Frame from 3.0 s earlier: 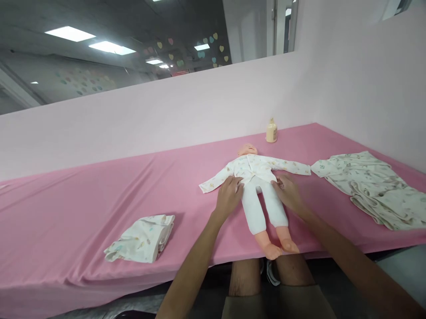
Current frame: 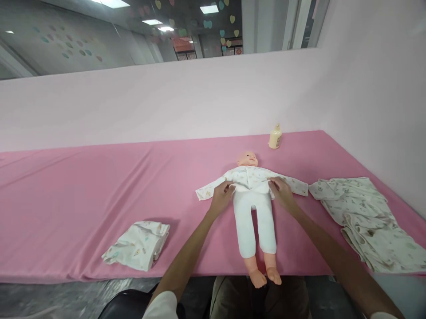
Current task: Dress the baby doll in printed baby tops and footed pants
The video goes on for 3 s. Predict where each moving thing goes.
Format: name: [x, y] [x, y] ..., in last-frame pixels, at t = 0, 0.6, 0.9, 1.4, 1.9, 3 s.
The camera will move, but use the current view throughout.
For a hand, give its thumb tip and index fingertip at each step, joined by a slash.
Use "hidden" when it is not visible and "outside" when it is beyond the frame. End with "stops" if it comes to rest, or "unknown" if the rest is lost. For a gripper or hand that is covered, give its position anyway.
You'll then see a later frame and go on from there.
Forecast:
printed white baby pants: [138, 245] [138, 245] [138, 245] [140, 237] [224, 214] [234, 239]
left hand: [233, 186]/[235, 186] [234, 172]/[234, 173] [213, 201]/[211, 191] [153, 240]/[152, 231] [217, 224]/[217, 208] [245, 215]/[242, 209]
right hand: [270, 182]/[266, 183] [269, 175]/[267, 175] [277, 197]/[277, 197] [279, 242]/[275, 233] [232, 249]/[235, 224] [269, 226]/[261, 212]

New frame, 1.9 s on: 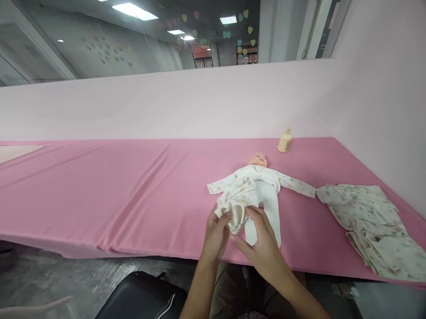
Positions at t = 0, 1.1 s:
printed white baby pants: [236, 202] [246, 220]
left hand: [229, 209]/[229, 198] [256, 201]/[253, 197]
right hand: [241, 231]/[245, 211] [276, 213]/[269, 200]

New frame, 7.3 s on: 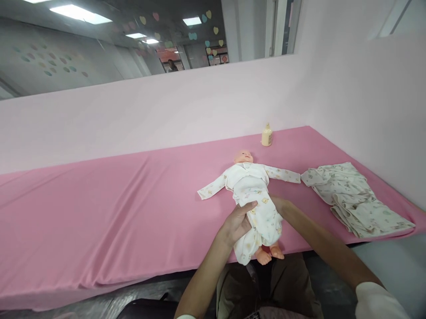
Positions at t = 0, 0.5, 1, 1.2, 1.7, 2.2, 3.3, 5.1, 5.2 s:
printed white baby pants: [258, 223] [253, 223] [228, 224] [219, 224] [227, 238] [246, 260] [247, 259] [240, 250] [240, 251]
left hand: [258, 204]/[262, 200] [245, 203]/[252, 198] unknown

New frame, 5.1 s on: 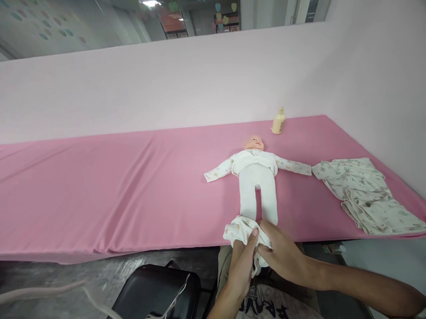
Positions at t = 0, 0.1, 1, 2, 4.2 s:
printed white baby pants: [246, 236] [246, 236] [243, 230] [245, 229] [257, 235]
left hand: [255, 229]/[254, 224] [255, 229]/[254, 223] [258, 239]/[256, 237] [248, 244]/[248, 247] [240, 225]/[238, 213]
right hand: [265, 245]/[263, 243] [265, 244]/[264, 242] [255, 227]/[248, 223] [257, 222]/[250, 220] [259, 212]/[253, 215]

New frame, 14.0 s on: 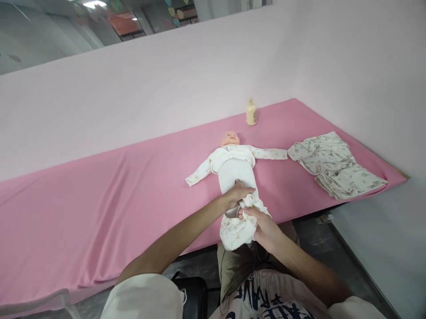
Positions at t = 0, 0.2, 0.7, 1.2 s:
printed white baby pants: [242, 226] [242, 224] [245, 234] [254, 236]
right hand: [244, 208]/[243, 210] [236, 220]/[235, 217] [242, 238]/[242, 220] [268, 224]/[261, 217]

